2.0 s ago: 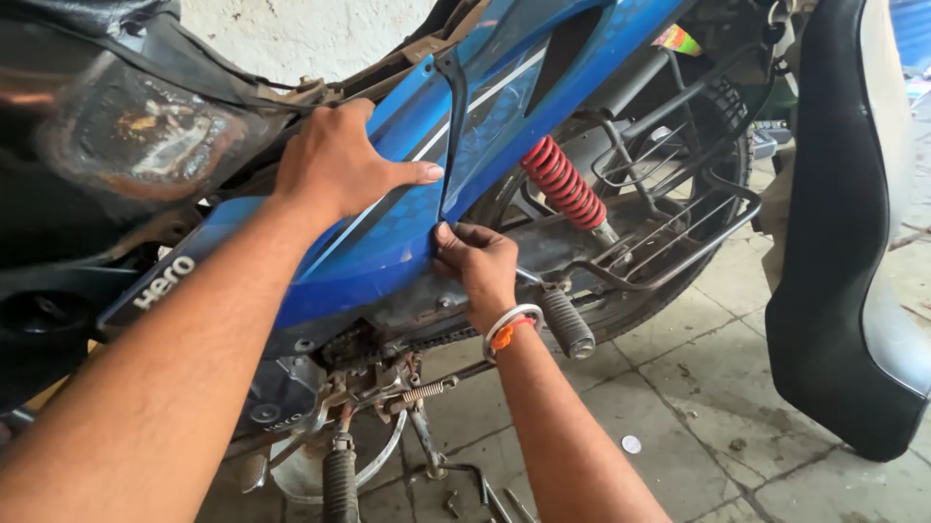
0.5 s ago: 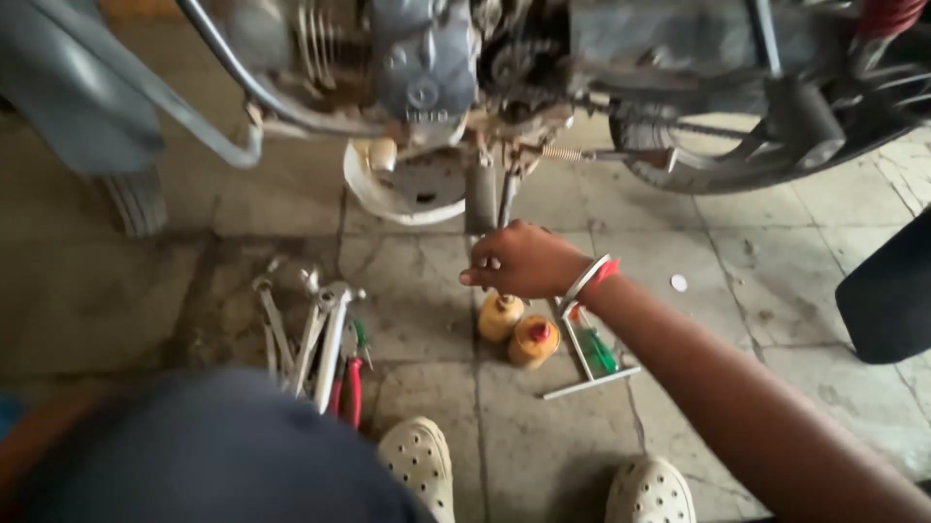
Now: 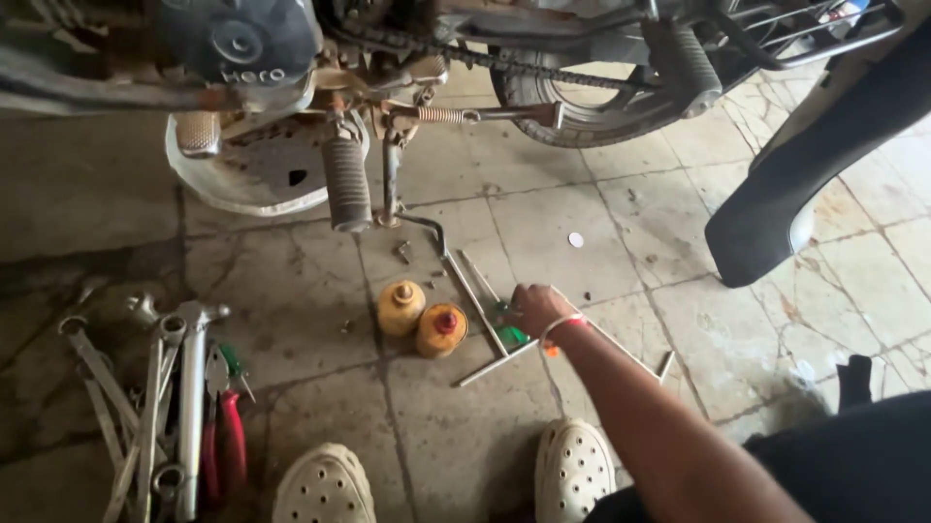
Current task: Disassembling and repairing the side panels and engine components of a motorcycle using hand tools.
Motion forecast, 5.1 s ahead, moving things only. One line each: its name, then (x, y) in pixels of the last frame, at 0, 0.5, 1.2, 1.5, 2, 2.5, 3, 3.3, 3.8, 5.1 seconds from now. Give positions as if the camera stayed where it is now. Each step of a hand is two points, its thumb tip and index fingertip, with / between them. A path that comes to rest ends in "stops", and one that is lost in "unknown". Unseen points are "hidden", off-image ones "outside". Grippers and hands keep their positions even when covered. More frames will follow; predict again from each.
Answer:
green-handled screwdriver: (502, 317) (525, 257) outside outside outside outside outside outside outside outside
right hand: (501, 317)/(518, 298) (518, 275)/(521, 264) outside outside outside outside outside outside outside outside

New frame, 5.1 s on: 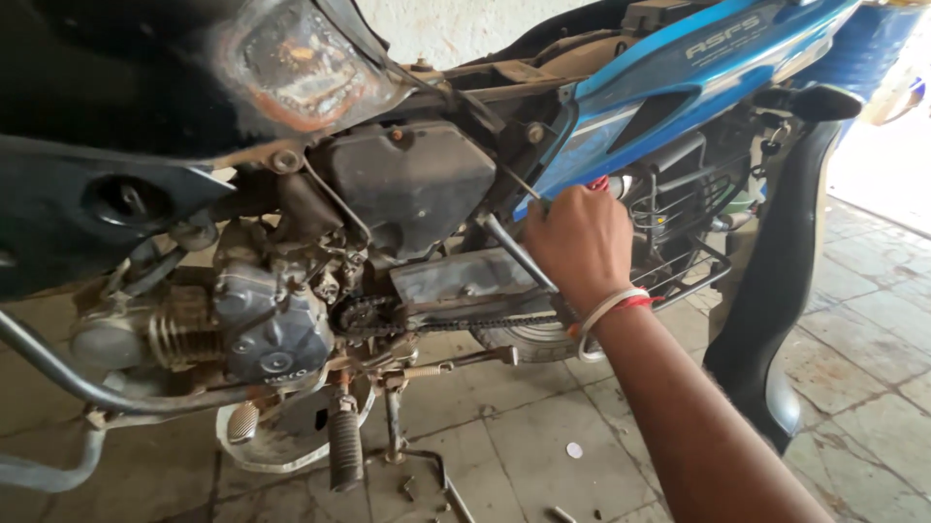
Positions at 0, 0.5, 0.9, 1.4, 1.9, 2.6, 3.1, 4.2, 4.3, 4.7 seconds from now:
green-handled screwdriver: (541, 202) (542, 200) (543, 200) (545, 192) (547, 202) (562, 203) (561, 212) (566, 199) (562, 198) (557, 198)
right hand: (530, 205)/(559, 223) (542, 209)/(564, 209) (539, 206)/(563, 217) (541, 209)/(557, 211) (540, 208)/(562, 205) (558, 206)/(575, 203) (555, 206)/(566, 205) (563, 197)/(573, 207) (563, 200)/(569, 189) (556, 199)/(572, 192)

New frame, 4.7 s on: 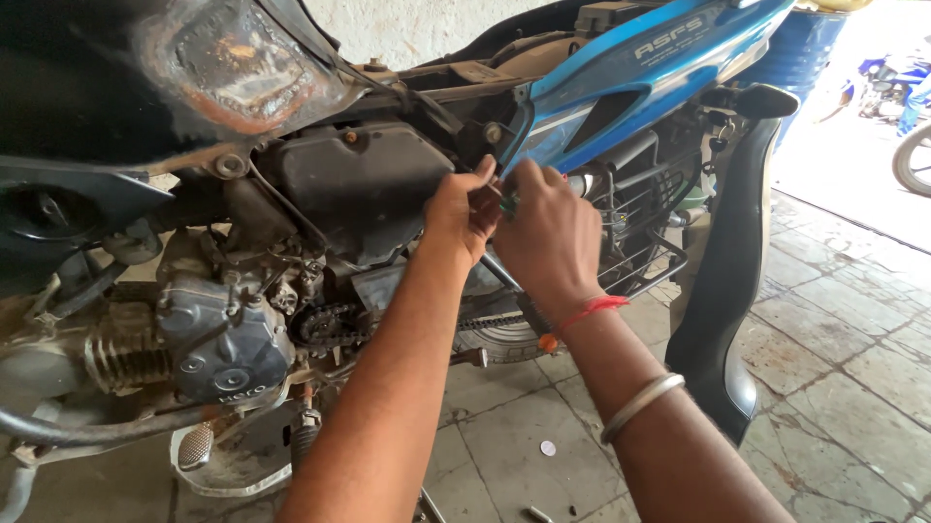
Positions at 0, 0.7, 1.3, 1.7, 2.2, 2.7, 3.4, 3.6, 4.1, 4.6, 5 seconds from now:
left hand: (486, 165)/(486, 168) (480, 169)/(484, 173) (444, 175)/(443, 149) (439, 166)/(440, 164) (438, 164)/(437, 167) (436, 157)/(435, 158) stops
right hand: (505, 202)/(522, 195) (498, 198)/(526, 208) (501, 203)/(518, 207) (497, 209)/(520, 213) (499, 217)/(510, 214) (495, 209)/(515, 217) (505, 213)/(513, 211) (501, 208)/(514, 211) (504, 212)/(510, 204) stops

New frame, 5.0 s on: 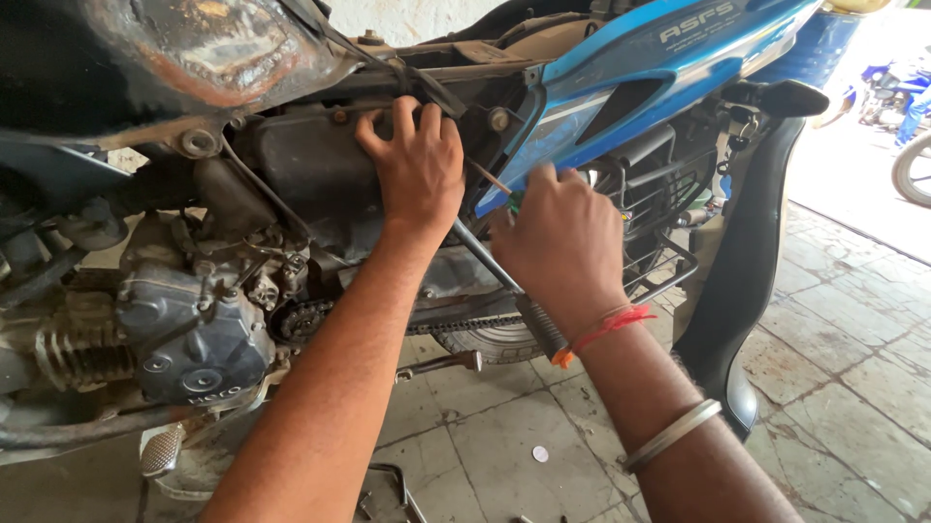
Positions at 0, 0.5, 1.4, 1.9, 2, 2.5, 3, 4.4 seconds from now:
green-handled screwdriver: (511, 198) (551, 195) (529, 400) (467, 307) (460, 307) (433, 307) (426, 306) (429, 294)
left hand: (444, 149)/(442, 142) (474, 158)/(472, 148) outside/(461, 502) (423, 273)/(432, 267) (412, 260)/(419, 255) (421, 265)/(419, 247) (416, 259)/(416, 246) (415, 249)/(422, 249)
right hand: (508, 207)/(533, 197) (546, 207)/(575, 204) (542, 406)/(534, 389) (466, 315)/(475, 308) (453, 312)/(458, 305) (433, 308)/(419, 312) (435, 306)/(428, 312) (445, 340)/(441, 299)

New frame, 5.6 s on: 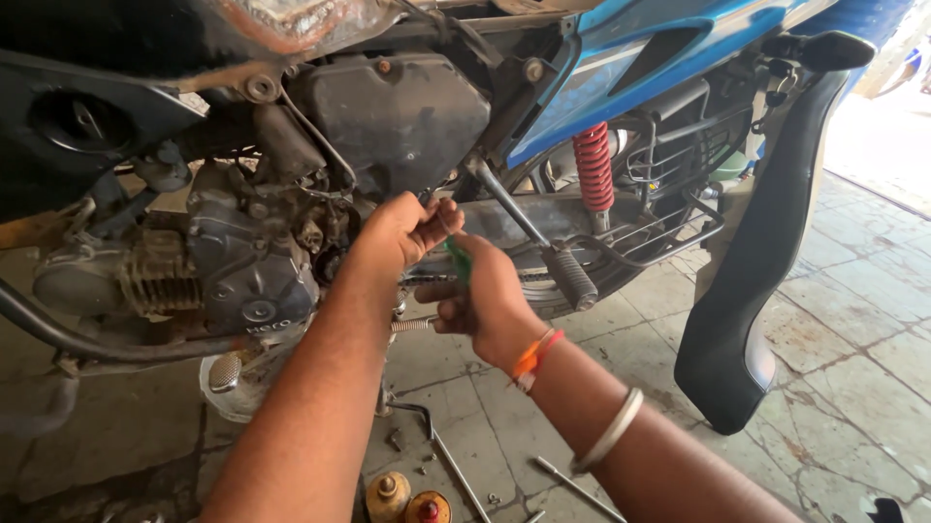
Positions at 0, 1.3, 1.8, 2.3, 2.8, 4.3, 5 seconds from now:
green-handled screwdriver: (455, 251) (457, 262) (452, 259) (454, 253) (452, 250) (447, 262) (480, 249)
left hand: (434, 207)/(443, 201) (440, 194)/(443, 199) (443, 195)/(443, 201) (437, 195)/(443, 198) (433, 194)/(439, 196) (427, 197)/(437, 195) (424, 174)/(425, 180)
right hand: (456, 241)/(439, 255) (448, 238)/(443, 248) (446, 232)/(438, 249) (450, 229)/(439, 245) (450, 225)/(440, 242) (449, 237)/(429, 259) (472, 265)/(475, 274)

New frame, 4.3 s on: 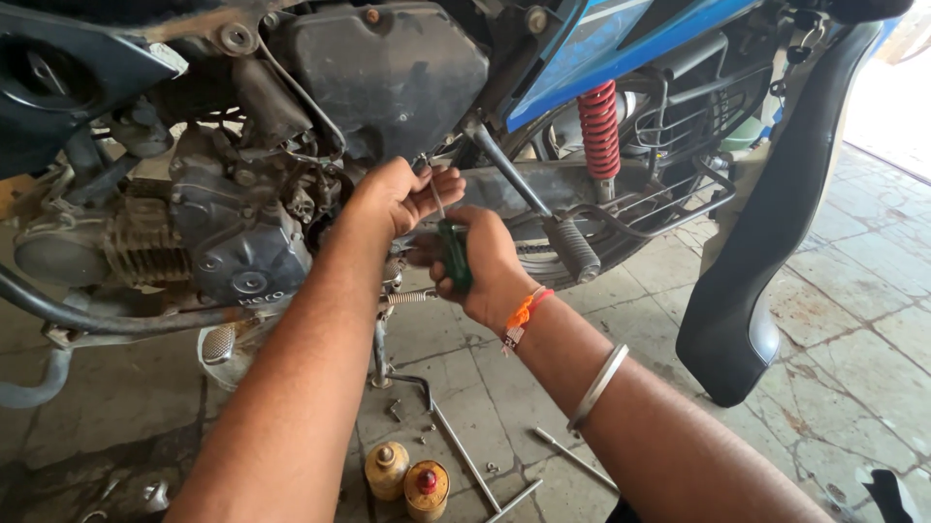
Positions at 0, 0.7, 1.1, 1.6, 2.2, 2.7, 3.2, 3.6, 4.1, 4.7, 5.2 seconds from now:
green-handled screwdriver: (448, 237) (482, 223) (508, 222) (533, 231) (451, 238) (395, 234) (391, 231) (386, 229) (396, 225) (409, 216) (393, 215)
left hand: (428, 171)/(439, 169) (425, 147)/(427, 153) (471, 238)/(463, 245) (507, 453)/(488, 440) (382, 199)/(395, 202) (374, 183)/(378, 183) (377, 178)/(383, 181) (376, 180)/(378, 174) (404, 178)/(398, 189) (408, 192)/(417, 211) (398, 176)/(399, 187)
right hand: (450, 211)/(429, 233) (474, 240)/(478, 250) (504, 241)/(506, 250) (532, 250)/(544, 226) (453, 242)/(448, 244) (392, 237)/(392, 229) (395, 232)/(382, 229) (394, 222)/(375, 230) (398, 228)/(397, 243) (401, 220)/(396, 237) (396, 240)/(409, 216)

